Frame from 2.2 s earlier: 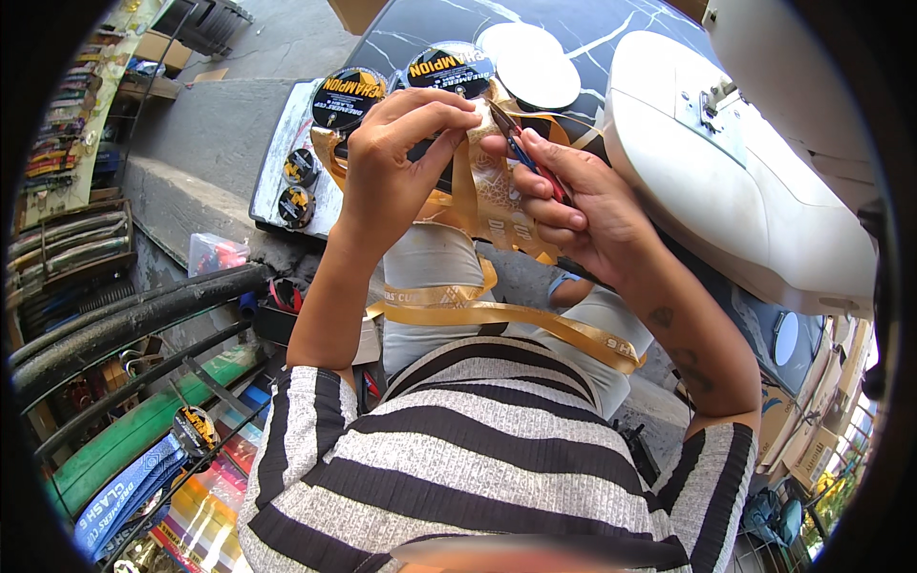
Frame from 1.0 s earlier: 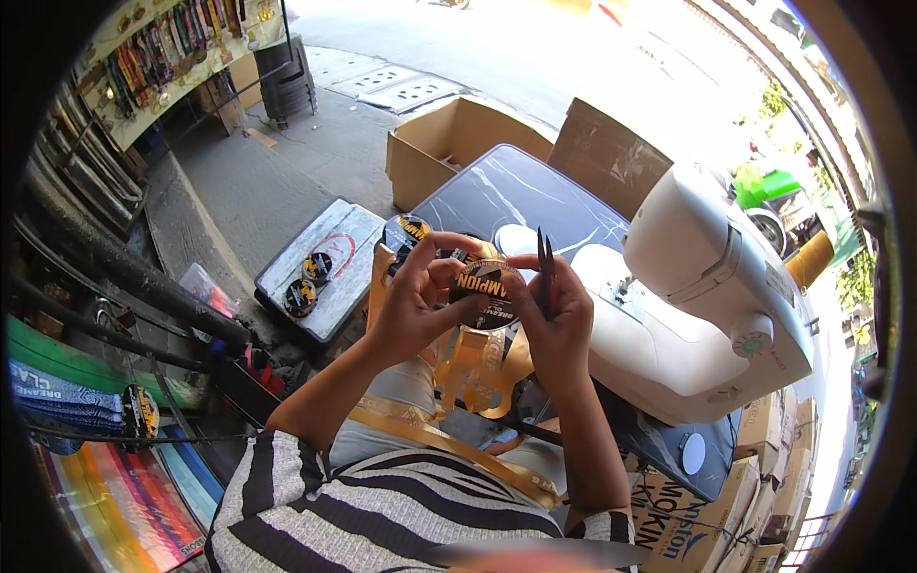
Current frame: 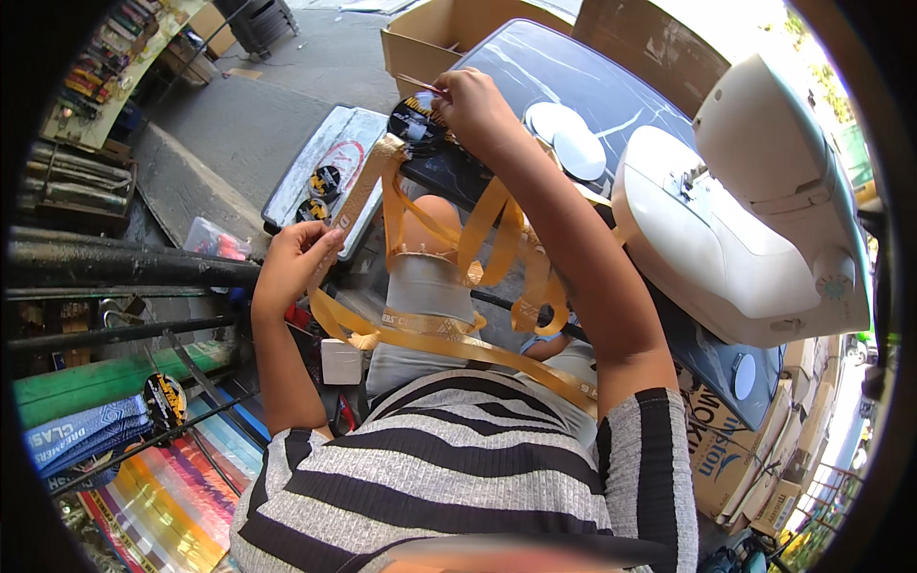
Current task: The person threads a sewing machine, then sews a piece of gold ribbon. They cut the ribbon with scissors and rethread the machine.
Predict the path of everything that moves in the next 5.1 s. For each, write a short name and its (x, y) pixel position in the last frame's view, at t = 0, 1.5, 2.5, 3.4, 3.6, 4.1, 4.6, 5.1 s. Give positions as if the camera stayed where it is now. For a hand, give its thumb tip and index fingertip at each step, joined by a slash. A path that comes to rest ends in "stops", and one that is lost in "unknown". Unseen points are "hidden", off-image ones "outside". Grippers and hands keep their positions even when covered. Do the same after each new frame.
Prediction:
red and blue thread snips: (427, 87) (604, 267) (539, 248) (533, 250) (534, 251) (552, 272) (563, 291) (571, 289)
black champion medal with gold ribbon: (424, 109) (438, 125) (438, 125) (438, 125) (438, 125) (438, 125) hidden hidden
black champion medal with gold ribbon: (579, 153) (548, 143) (529, 145) (530, 151) (531, 151) (412, 91) (409, 117) (435, 123)
left hand: (340, 231)/(336, 242) (503, 165)/(504, 111) (505, 200)/(517, 156) (508, 210)/(526, 164) (510, 209)/(527, 165) (388, 116)/(392, 100) (401, 138)/(379, 111) (542, 228)/(558, 180)
right hand: (433, 98)/(438, 86) (624, 256)/(566, 249) (558, 231)/(508, 237) (547, 233)/(505, 235) (547, 234)/(505, 237) (572, 256)/(519, 257) (582, 275)/(529, 275) (593, 280)/(540, 278)

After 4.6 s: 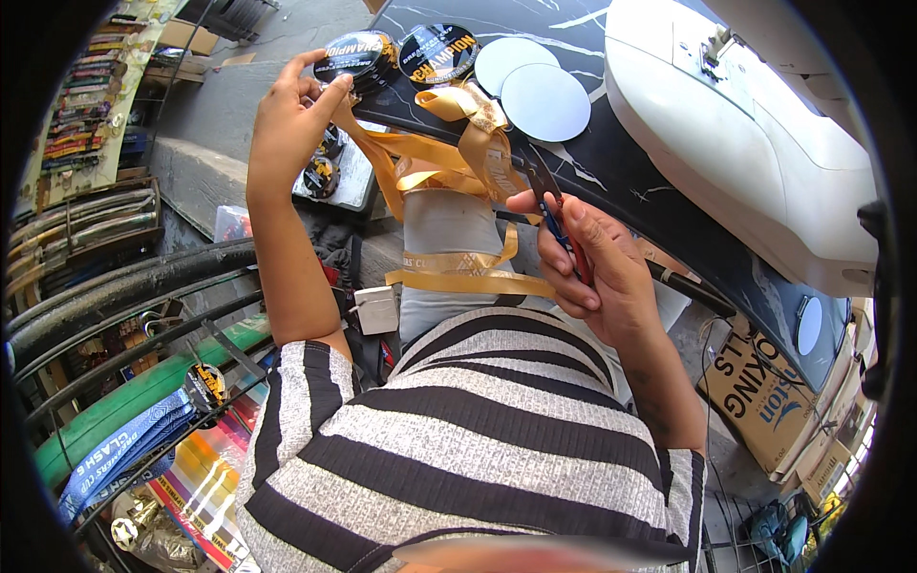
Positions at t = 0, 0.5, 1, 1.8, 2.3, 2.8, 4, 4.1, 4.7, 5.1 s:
red and blue thread snips: (557, 219) (567, 216) (566, 213) (530, 154) (522, 156) (522, 160) (515, 172) (515, 172) (565, 203) (568, 225)
black champion medal with gold ribbon: (545, 102) (545, 102) (536, 48) (503, 32) (508, 37) (506, 40) (515, 49) (515, 49) (301, 36) (358, 53)
left hand: (349, 82)/(325, 63) (529, 141)/(532, 78) (491, 61)/(488, 23) (470, 98)/(473, 36) (469, 98)/(477, 36) (463, 98)/(473, 37) (463, 108)/(482, 48) (463, 108)/(482, 47) (273, 102)/(274, 47) (329, 106)/(344, 62)
right hand: (578, 195)/(513, 203) (594, 202)/(527, 205) (590, 193)/(523, 196) (556, 133)/(487, 141) (553, 136)/(479, 143) (552, 140)/(478, 150) (542, 152)/(480, 157) (541, 152)/(480, 156) (586, 183)/(520, 189) (591, 208)/(528, 212)

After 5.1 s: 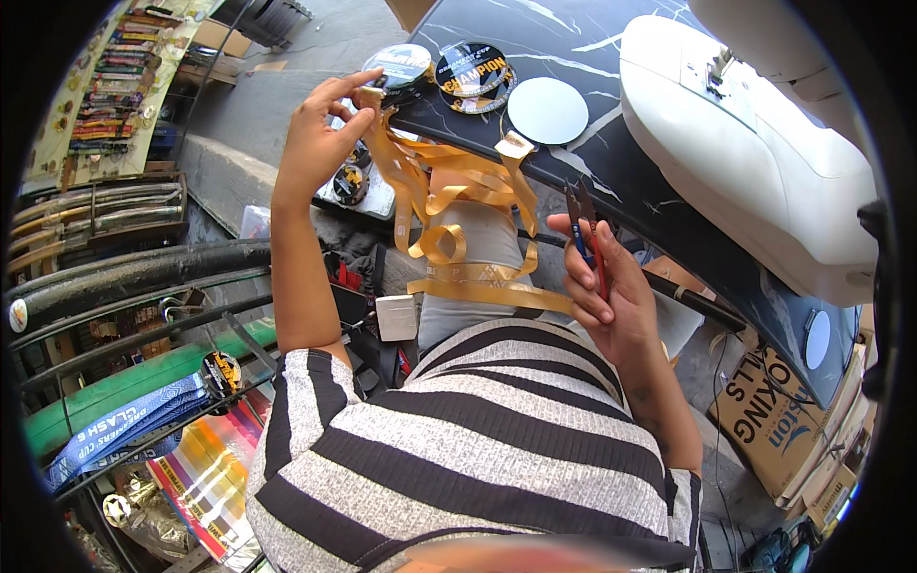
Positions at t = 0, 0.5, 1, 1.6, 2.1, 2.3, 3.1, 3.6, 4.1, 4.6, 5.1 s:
red and blue thread snips: (586, 235) (602, 224) (549, 102) (557, 103) (583, 152) (586, 171) outside outside (580, 189) (638, 237) (648, 246)
black champion medal with gold ribbon: (397, 66) (403, 67) (421, 63) stops
black champion medal with gold ribbon: (547, 110) (547, 110) (547, 110) (556, 132) (559, 149) (545, 170) (421, 48) (373, 68) (479, 112) (612, 143) (624, 155)
left hand: (367, 114)/(383, 73) (421, 99)/(382, 36) (437, 96)/(398, 29) (426, 88)/(387, 36) (528, 180)/(530, 152) (495, 184)/(495, 157) (337, 232)/(344, 211) (372, 164)/(366, 109) (475, 254)/(465, 148) (597, 308)/(621, 182) (601, 312)/(636, 192)
right hand: (607, 219)/(549, 222) (622, 208)/(569, 205) (524, 139)/(557, 70) (543, 134)/(565, 98) (567, 163)/(577, 140) (549, 181)/(553, 146) (412, 22)/(416, 14) (368, 31)/(368, 14) (567, 207)/(549, 171) (601, 267)/(622, 204) (604, 256)/(638, 197)

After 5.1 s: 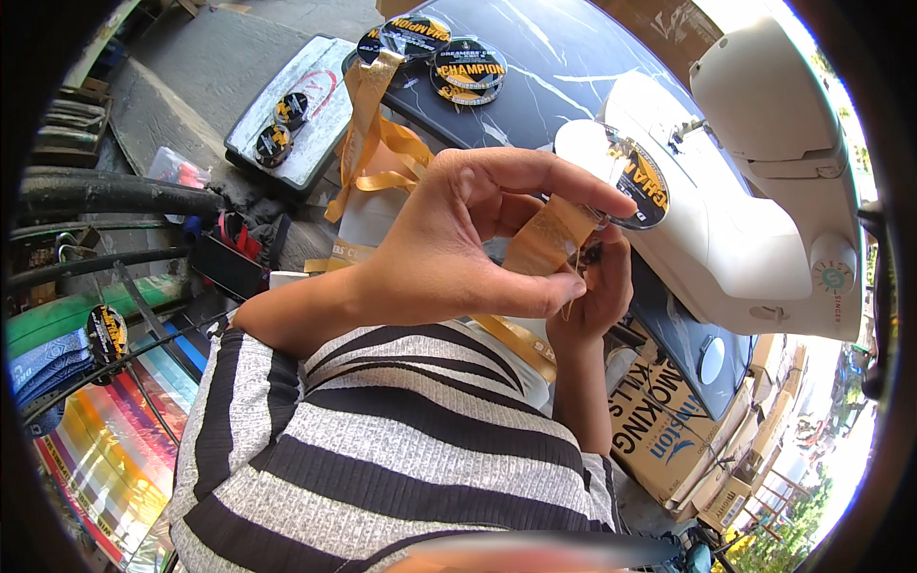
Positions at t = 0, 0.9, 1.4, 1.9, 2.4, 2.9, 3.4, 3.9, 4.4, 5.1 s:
red and blue thread snips: (589, 255) (580, 278) (579, 281) (576, 277) (592, 277) (574, 291) (575, 279) (661, 317) (676, 320) (679, 327)
black champion medal with gold ribbon: (612, 173) (620, 192) (622, 196) (623, 195) (550, 121) (403, 29) (413, 38) stops
left hand: (569, 296)/(621, 204) (560, 304)/(619, 223) (563, 308)/(621, 227) (565, 307)/(623, 230) (515, 231)/(536, 155) (389, 43)/(374, 10) (375, 47)/(373, 41) (352, 494)/(362, 465) outside outside
right hand: (547, 256)/(587, 212) (536, 272)/(582, 239) (535, 276)/(583, 238) (537, 274)/(577, 238) (555, 272)/(591, 237) (546, 290)/(575, 259) (567, 297)/(602, 251) (663, 336)/(679, 310) (686, 348)/(703, 327) unknown

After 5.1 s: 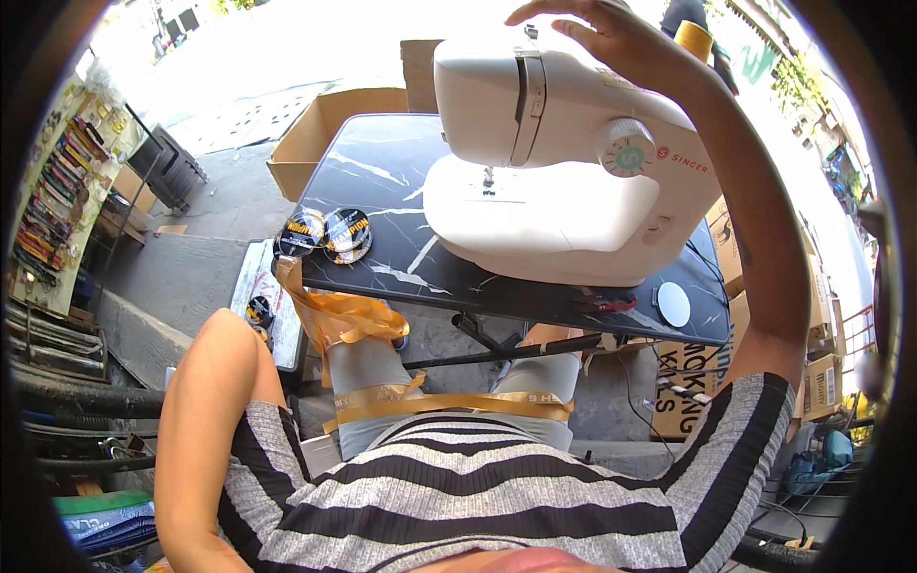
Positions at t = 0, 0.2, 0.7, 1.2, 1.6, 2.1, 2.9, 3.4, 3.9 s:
gold sewing thread: hidden hidden (522, 38) (527, 31) (551, 36) (574, 69) (461, 38) (457, 37) (448, 44)
left hand: outside outside (396, 125)/(420, 111) (538, 35)/(503, 38) (560, 45)/(536, 48) (560, 116)/(560, 138) (419, 42)/(420, 56) (417, 38)/(410, 56) (414, 47)/(406, 63)
right hand: (551, 37)/(517, 28) (538, 31)/(518, 31) (530, 35)/(534, 40) (534, 29)/(528, 23) (535, 29)/(528, 21) (535, 24)/(520, 8) (566, 27)/(571, 41) (543, 28)/(550, 34) (543, 36)/(549, 41)

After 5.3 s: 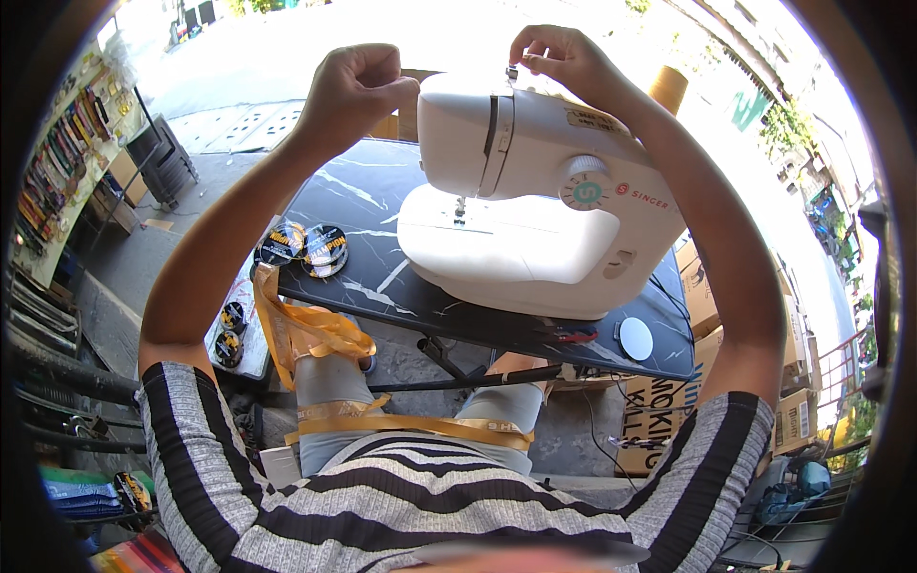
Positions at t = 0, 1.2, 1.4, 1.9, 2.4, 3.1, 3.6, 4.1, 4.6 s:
gold sewing thread: (447, 79) (493, 68) (495, 64) (499, 66) (502, 67) (502, 68) (514, 95) (510, 138) (472, 109)
left hand: (407, 88)/(378, 96) (474, 36)/(465, 61) (479, 40)/(465, 57) (487, 46)/(467, 55) (492, 51)/(474, 53) (491, 36)/(474, 53) (475, 58)/(451, 91) (435, 93)/(434, 135) (379, 109)/(377, 152)
right hand: (524, 60)/(519, 63) (529, 64)/(508, 60) (539, 71)/(513, 65) (552, 78)/(514, 70) (547, 77)/(512, 66) (544, 82)/(520, 78) (541, 98)/(528, 82) (534, 153)/(515, 123) (652, 145)/(635, 112)

